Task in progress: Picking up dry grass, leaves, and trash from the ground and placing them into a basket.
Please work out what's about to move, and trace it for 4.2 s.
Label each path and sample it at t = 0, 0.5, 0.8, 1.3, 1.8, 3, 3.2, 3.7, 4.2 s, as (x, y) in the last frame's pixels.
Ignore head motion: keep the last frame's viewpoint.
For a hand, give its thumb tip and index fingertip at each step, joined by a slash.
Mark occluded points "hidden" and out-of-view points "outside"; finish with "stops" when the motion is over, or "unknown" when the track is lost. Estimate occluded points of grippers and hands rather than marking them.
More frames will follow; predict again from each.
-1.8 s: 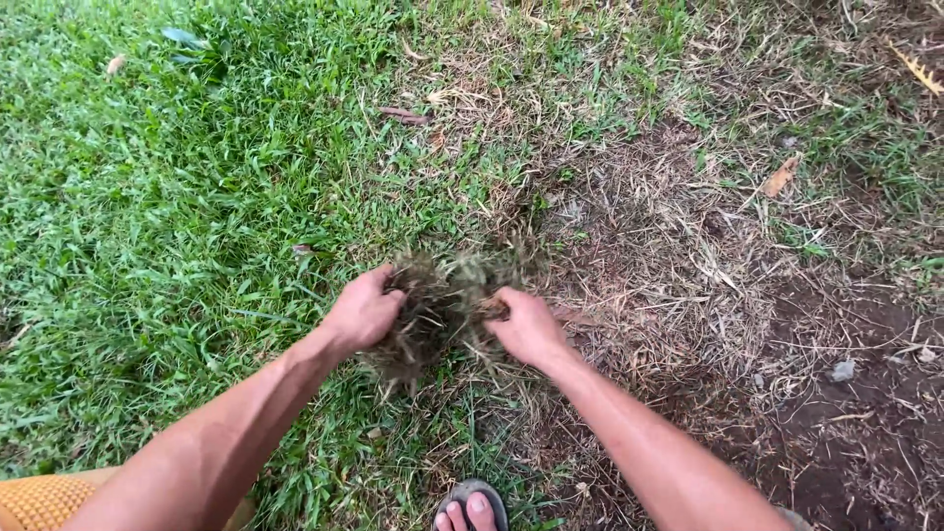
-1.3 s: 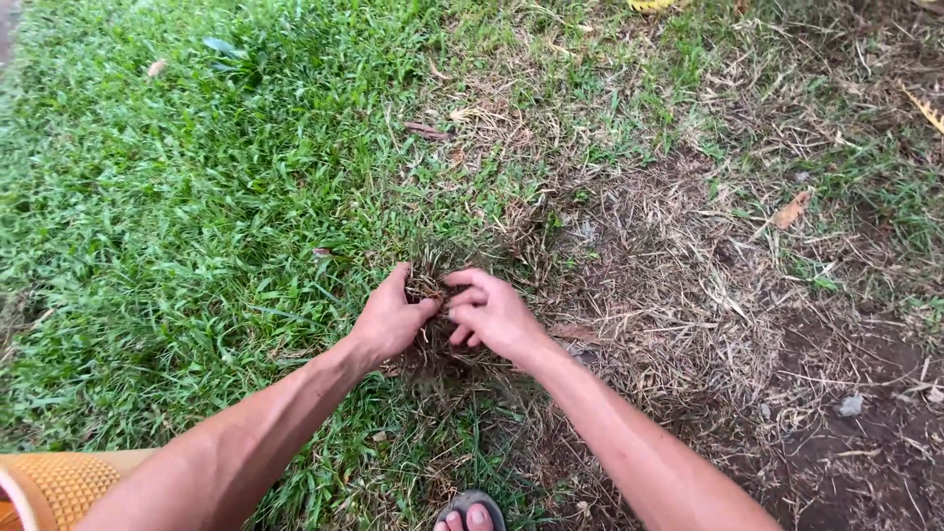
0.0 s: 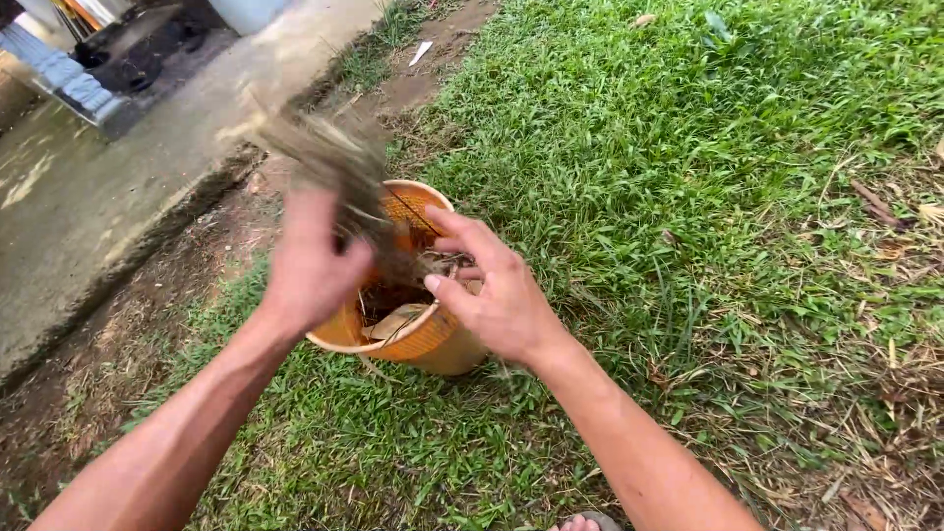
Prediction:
clump of dry grass: (342, 184) hidden hidden hidden hidden hidden hidden (396, 256) (396, 256)
small bunch of dry twigs and leaf bits: hidden hidden hidden hidden (789, 436) (752, 374) (727, 361) (747, 367) (563, 245)
left hand: (357, 241)/(342, 186) (551, 204)/(554, 191) (746, 401)/(736, 390) (770, 479)/(755, 474) (816, 431)/(799, 440) (762, 385)/(740, 396) (735, 379)/(736, 366) (777, 384)/(758, 397) (575, 240)/(572, 258)
right hand: (432, 282)/(431, 208) (612, 308)/(611, 297) (734, 366)/(728, 370) outside (807, 449)/(802, 434) (838, 432)/(831, 419) (838, 508)/(855, 489) (755, 385)/(756, 377) (636, 320)/(632, 308)

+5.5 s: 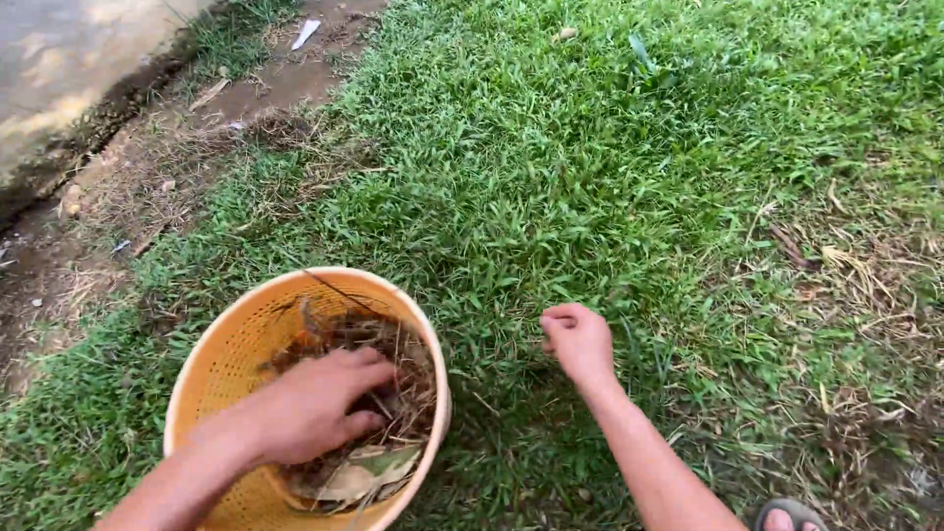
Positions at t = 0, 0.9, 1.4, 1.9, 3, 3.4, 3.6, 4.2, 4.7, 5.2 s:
orange plastic basket: (307, 401) (307, 401) (307, 401) (336, 354) (752, 69) stops
clump of dry grass: (369, 398) (612, 176) (713, 85) stops
small pink candy wrapper: hidden (522, 287) (413, 272) (760, 98) stops
bundle of dry leaves and stalks: hidden hidden hidden hidden (793, 242) (793, 242) (807, 233) (778, 210) (810, 236) (804, 223)
left hand: (372, 423)/(397, 367) (549, 303)/(531, 269) (461, 279)/(450, 260) (380, 331)/(351, 305) (815, 146)/(806, 90) (884, 216)/(894, 195) (798, 231)/(780, 221) (772, 215)/(765, 226) (825, 239)/(796, 257) (806, 225)/(789, 243)
right hand: (545, 320)/(545, 316) (560, 265)/(560, 260) (494, 245)/(475, 254) (478, 295)/(483, 306) (814, 168)/(793, 183) (795, 257)/(803, 244) (806, 250)/(808, 248) (815, 289)/(814, 275) (802, 248)/(799, 243) (882, 302)/(878, 309)

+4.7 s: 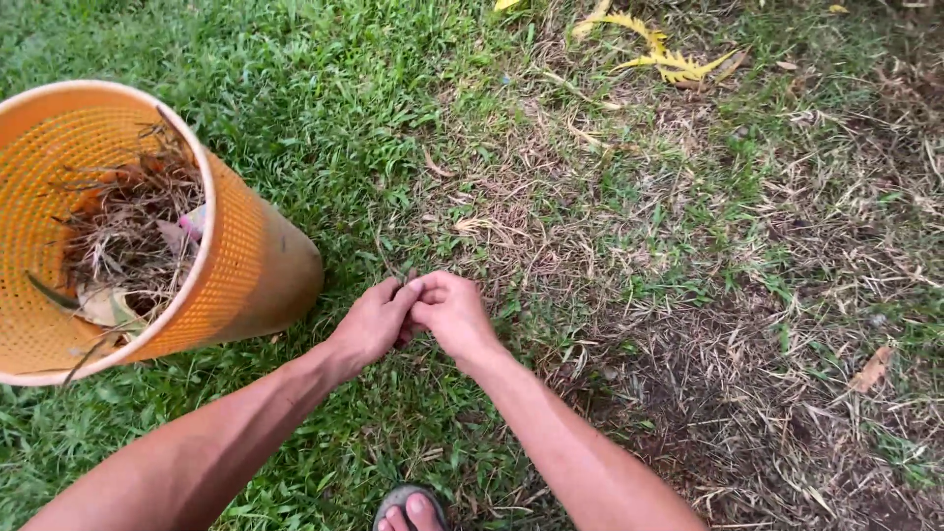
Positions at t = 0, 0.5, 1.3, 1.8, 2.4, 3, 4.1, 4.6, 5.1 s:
bundle of dry leaves and stalks: (409, 283) (393, 275) (374, 261) (385, 226) (425, 156) (358, 191) (547, 68) (529, 83) (507, 88)
yellow serrated leaf: (652, 62) (652, 62) (652, 62) (652, 62) (652, 62) (652, 62) (652, 62) (573, 30) (468, 19)
left hand: (418, 283)/(418, 305) (395, 278)/(400, 301) (376, 264)/(382, 284) (370, 235)/(381, 255) (441, 153)/(451, 173) (381, 185)/(379, 205) (562, 69)/(560, 89) (550, 93)/(547, 115) (520, 100)/(525, 115)
right hand: (411, 302)/(411, 289) (528, 254)/(533, 258) (467, 237)/(470, 211) (401, 243)/(406, 238) (478, 169)/(482, 158) (445, 174)/(450, 164) (622, 85)/(621, 83) (603, 116)/(600, 111) (583, 101)/(575, 102)

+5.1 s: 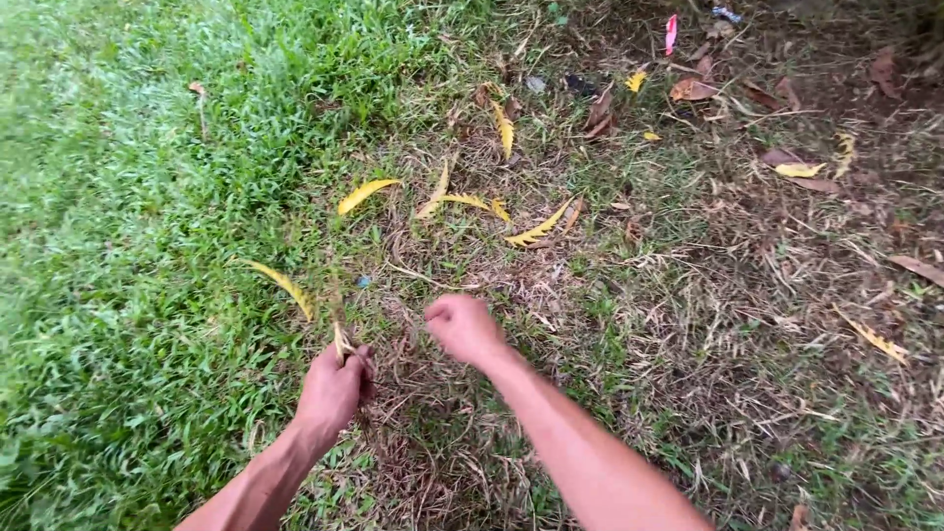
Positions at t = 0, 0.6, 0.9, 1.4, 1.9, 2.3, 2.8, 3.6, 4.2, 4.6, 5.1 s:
bundle of dry leaves and stalks: (342, 342) (273, 311) (300, 273) (369, 299) (312, 337) (314, 364) (312, 355) (366, 327) (349, 265) (448, 217) (413, 253)
yellow serrated leaf: (285, 285) (285, 285) (294, 250) (372, 278) (308, 324) hidden hidden hidden hidden hidden hidden
long dry grass stalk: (428, 279) (405, 311) (397, 332) (494, 262) (334, 323) hidden hidden hidden hidden hidden hidden
left hand: (359, 351)/(371, 358) (289, 322)/(290, 331) (319, 280)/(306, 283) (374, 312)/(382, 312) (333, 350)/(337, 360) (332, 376)/(336, 384) (325, 367)/(332, 382) (383, 348)/(395, 341) (368, 282)/(375, 279) (464, 241)/(466, 223) (426, 270)/(430, 273)
right hand: (429, 324)/(424, 320) (417, 349)/(420, 358) (419, 366)/(421, 366) (479, 294)/(485, 288) (444, 336)/(434, 312) (410, 377)/(404, 385) (454, 335)/(440, 332) (382, 341)/(377, 333) (376, 300)/(375, 291) (542, 211)/(547, 219) (617, 189)/(621, 191)

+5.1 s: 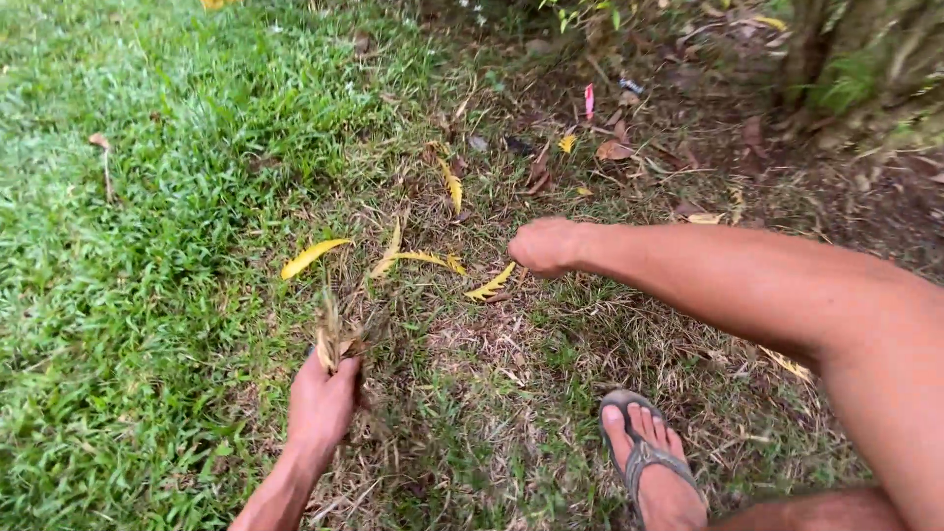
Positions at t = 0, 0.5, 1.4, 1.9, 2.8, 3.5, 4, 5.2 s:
bundle of dry leaves and stalks: (335, 342) (320, 370) (454, 292) (442, 325) (446, 330) (449, 320) (414, 349) (386, 358)
yellow serrated leaf: (493, 283) (471, 281) (511, 282) (496, 342) (505, 362) (511, 356) (480, 374) (459, 379)
yellow serrated leaf: (422, 258) (422, 258) (422, 258) (422, 258) (422, 258) (422, 258) (422, 258) (401, 265)
left hand: (351, 360)/(355, 361) (342, 382)/(340, 390) (463, 284)/(471, 284) (453, 321)/(453, 318) (465, 322)/(456, 314) (473, 311)/(471, 314) (433, 339)/(431, 340) (406, 342)/(397, 340)
right hand: (538, 260)/(542, 261) (498, 279)/(498, 283) (491, 274)/(491, 276) (518, 281)/(510, 264) (493, 316)/(494, 314) (491, 311)/(490, 311) (485, 323)/(478, 314) (435, 257)/(436, 256)

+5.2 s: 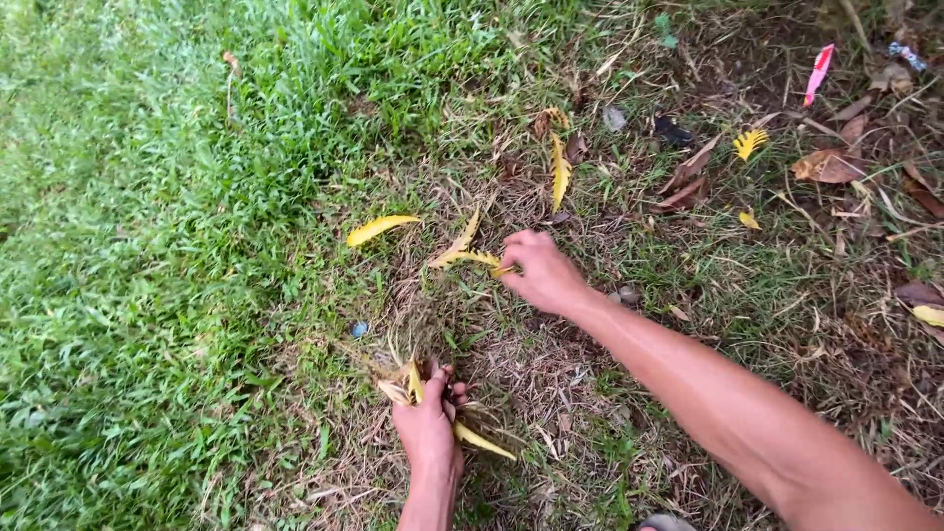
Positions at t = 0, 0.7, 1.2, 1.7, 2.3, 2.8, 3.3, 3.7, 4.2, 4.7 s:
bundle of dry leaves and stalks: (413, 383) (477, 355) (519, 344) (495, 356) (557, 363) (648, 272) (695, 209) (634, 247) (610, 294) (585, 312)
yellow serrated leaf: (481, 441) (538, 431) (549, 410) hidden hidden (663, 369) (702, 303) (660, 338) (617, 373) (591, 383)
yellow serrated leaf: (478, 260) (478, 323) (518, 312) (495, 326) (545, 326) (621, 239) (674, 193) (615, 225) hidden hidden
curled brown dry leaves: (686, 177) (686, 177) (686, 177) (702, 223) (597, 356) (685, 285) (736, 226) (670, 258) (629, 285) (610, 300)
long red and pink wrapper: (819, 74) (819, 74) (819, 74) (819, 74) (819, 74) (819, 74) (826, 84) (825, 112) (707, 278) (615, 332)
left hand: (438, 374)/(434, 364) (509, 348)/(502, 335) (547, 346)/(534, 331) (524, 356)/(511, 338) (586, 368)/(575, 335) (672, 286)/(667, 252) (722, 226)/(718, 191) (661, 267)/(656, 232) (623, 309)/(628, 307) (609, 318)/(604, 300)
right hand: (506, 276)/(509, 275) (519, 373)/(511, 351) (725, 213)/(697, 172) (707, 240)/(698, 237) (622, 354)/(609, 356) (834, 163)/(825, 156) (789, 127)/(793, 114) (805, 151)/(802, 146) (677, 328)/(663, 318) (684, 306)/(673, 306)

